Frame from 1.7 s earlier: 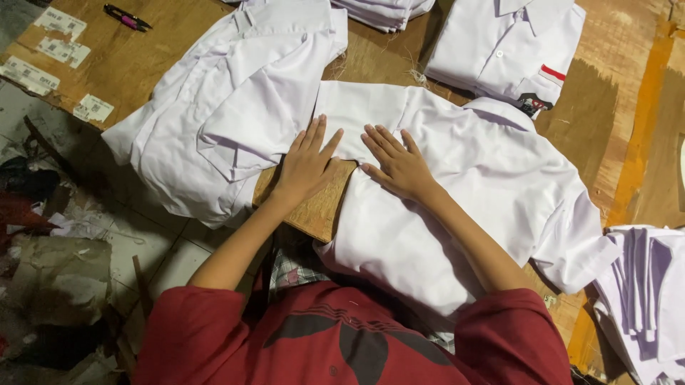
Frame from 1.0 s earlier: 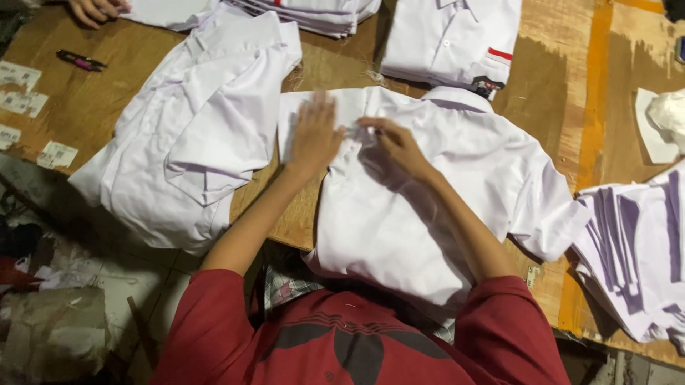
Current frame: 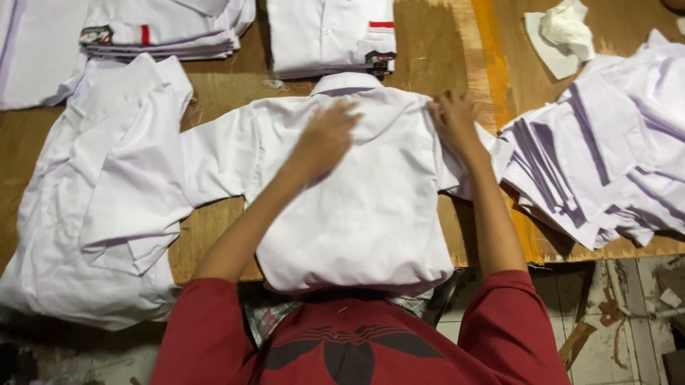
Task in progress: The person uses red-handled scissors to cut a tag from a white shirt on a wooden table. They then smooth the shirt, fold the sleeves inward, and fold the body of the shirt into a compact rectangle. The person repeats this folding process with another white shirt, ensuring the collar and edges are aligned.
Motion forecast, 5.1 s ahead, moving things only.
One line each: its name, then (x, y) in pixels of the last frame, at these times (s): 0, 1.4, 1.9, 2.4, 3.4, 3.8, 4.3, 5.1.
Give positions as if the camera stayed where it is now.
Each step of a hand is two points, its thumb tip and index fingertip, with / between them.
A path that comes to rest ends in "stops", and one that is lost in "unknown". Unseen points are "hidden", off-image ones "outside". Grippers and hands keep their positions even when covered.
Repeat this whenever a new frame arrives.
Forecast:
white short-sleeved shirt: (351, 184) (334, 180) (335, 178) stops
left hand: (351, 135)/(362, 117) (391, 148)/(406, 125) (391, 149)/(405, 128) (390, 146)/(404, 125) (391, 145)/(404, 124) (431, 190)/(445, 167) (425, 192)/(440, 168) (423, 192)/(439, 185)
right hand: (428, 106)/(434, 103) (415, 133)/(416, 125) (457, 98)/(461, 95) (440, 101)/(443, 87) (457, 109)/(455, 97) (438, 182)/(438, 167) (476, 191)/(468, 188) (444, 186)/(444, 176)

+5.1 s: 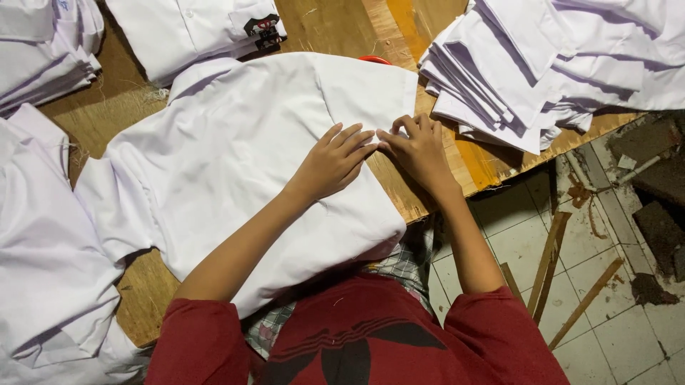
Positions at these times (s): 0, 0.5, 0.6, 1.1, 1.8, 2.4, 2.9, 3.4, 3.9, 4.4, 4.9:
left hand: (364, 160)/(377, 146) (362, 160)/(376, 148) (363, 160)/(376, 147) (362, 158)/(374, 143) (361, 154)/(372, 130) (361, 155)/(373, 128) (362, 157)/(372, 144) (362, 156)/(372, 144) (361, 153)/(373, 139) (316, 115)/(333, 105) (284, 165)/(292, 143)
right hand: (384, 144)/(379, 135) (390, 146)/(390, 142) (394, 145)/(393, 139) (400, 134)/(407, 115) (409, 138)/(397, 114) (404, 134)/(395, 130) (390, 143)/(385, 138) (393, 147)/(391, 145) (376, 110)/(372, 79) (364, 135)/(358, 126) (316, 192)/(310, 181)

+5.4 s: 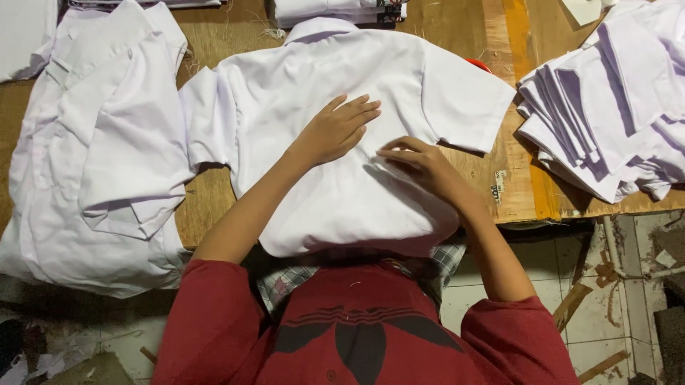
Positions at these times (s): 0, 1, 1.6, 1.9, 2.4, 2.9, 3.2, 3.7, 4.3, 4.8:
white short-sleeved shirt: (337, 139) (337, 139) (337, 139) (337, 139) (337, 139) (337, 139) (339, 139) (342, 144) (350, 138) (350, 121)
left hand: (363, 128)/(379, 112) (360, 125)/(380, 112) (394, 115)/(412, 100) (397, 107)/(415, 90) (389, 94)/(409, 78) (388, 93)/(407, 77) (387, 112)/(388, 109) (258, 165)/(222, 173) (236, 52)/(216, 28) (259, 52)/(235, 45)
right hand: (389, 168)/(379, 157) (401, 203)/(390, 196) (408, 133)/(407, 128) (421, 128)/(425, 129) (418, 180)/(413, 171) (455, 146)/(451, 137) (449, 140)/(450, 135) (425, 128)/(438, 130) (469, 48)/(472, 64) (430, 58)/(453, 59)

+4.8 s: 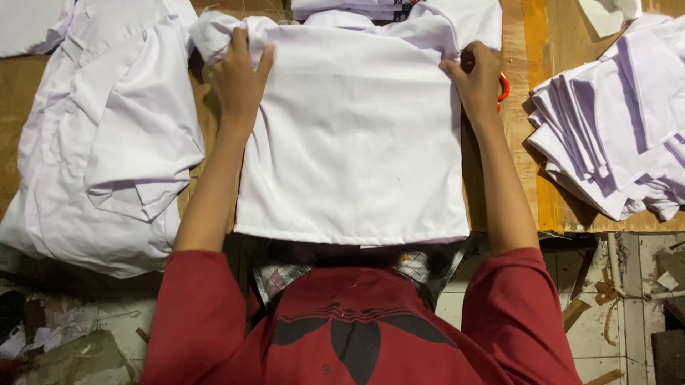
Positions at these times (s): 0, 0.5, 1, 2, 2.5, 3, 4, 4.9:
left hand: (269, 45)/(246, 37) (388, 132)/(402, 104) (376, 131)/(391, 108) (378, 132)/(395, 113) stops
right hand: (440, 62)/(463, 64) (382, 144)/(380, 116) (408, 179)/(400, 164) (407, 159)/(400, 148) (391, 179)/(389, 173) (413, 165)/(411, 160) (373, 184)/(380, 180) (433, 158)/(436, 153)

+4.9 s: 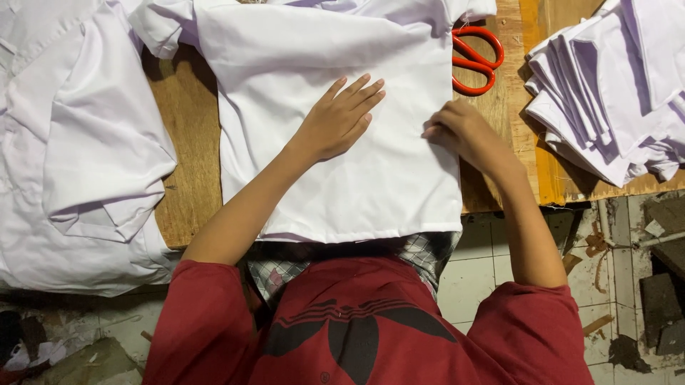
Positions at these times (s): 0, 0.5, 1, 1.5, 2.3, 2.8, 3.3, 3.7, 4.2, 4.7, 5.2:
left hand: (368, 116)/(385, 95) (369, 116)/(385, 95) (376, 121)/(392, 97) (403, 133)/(410, 90) (407, 146)/(408, 90) (408, 142)/(407, 89) (404, 124)/(412, 90) (315, 160)/(305, 119) (249, 207)/(246, 177) (238, 236)/(244, 229) (217, 232)/(220, 221)
right hand: (428, 136)/(431, 129) (446, 136)/(441, 127) (477, 122)/(471, 118) (426, 135)/(430, 107) (404, 147)/(404, 115) (414, 148)/(413, 113) (411, 166)/(412, 130) (427, 166)/(426, 141) (377, 172)/(372, 146) (258, 222)/(241, 191) (256, 211)/(235, 186)

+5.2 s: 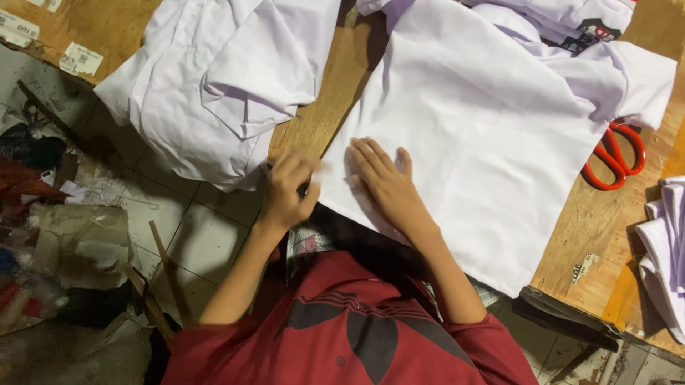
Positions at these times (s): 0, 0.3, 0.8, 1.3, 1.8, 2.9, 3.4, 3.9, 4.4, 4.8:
white short-sleeved shirt: (471, 139) (471, 139) (471, 139) (483, 135) (464, 148) (477, 152) (471, 154) (573, 151) (511, 107) (507, 112)
left hand: (320, 176)/(327, 169) (348, 129)/(333, 133) (318, 105)/(320, 116) (379, 115)/(369, 84) (348, 129)/(342, 144) (473, 179)/(484, 170) (472, 32)/(449, 12) (457, 1)/outside (376, 51)/(348, 32) (375, 68)/(366, 53)
right hand: (355, 179)/(351, 148) (336, 191)/(337, 158) (362, 194)/(355, 169) (512, 201)/(525, 188) (576, 208)/(581, 218) (634, 167)/(652, 162) (581, 186)/(574, 191) outside unknown

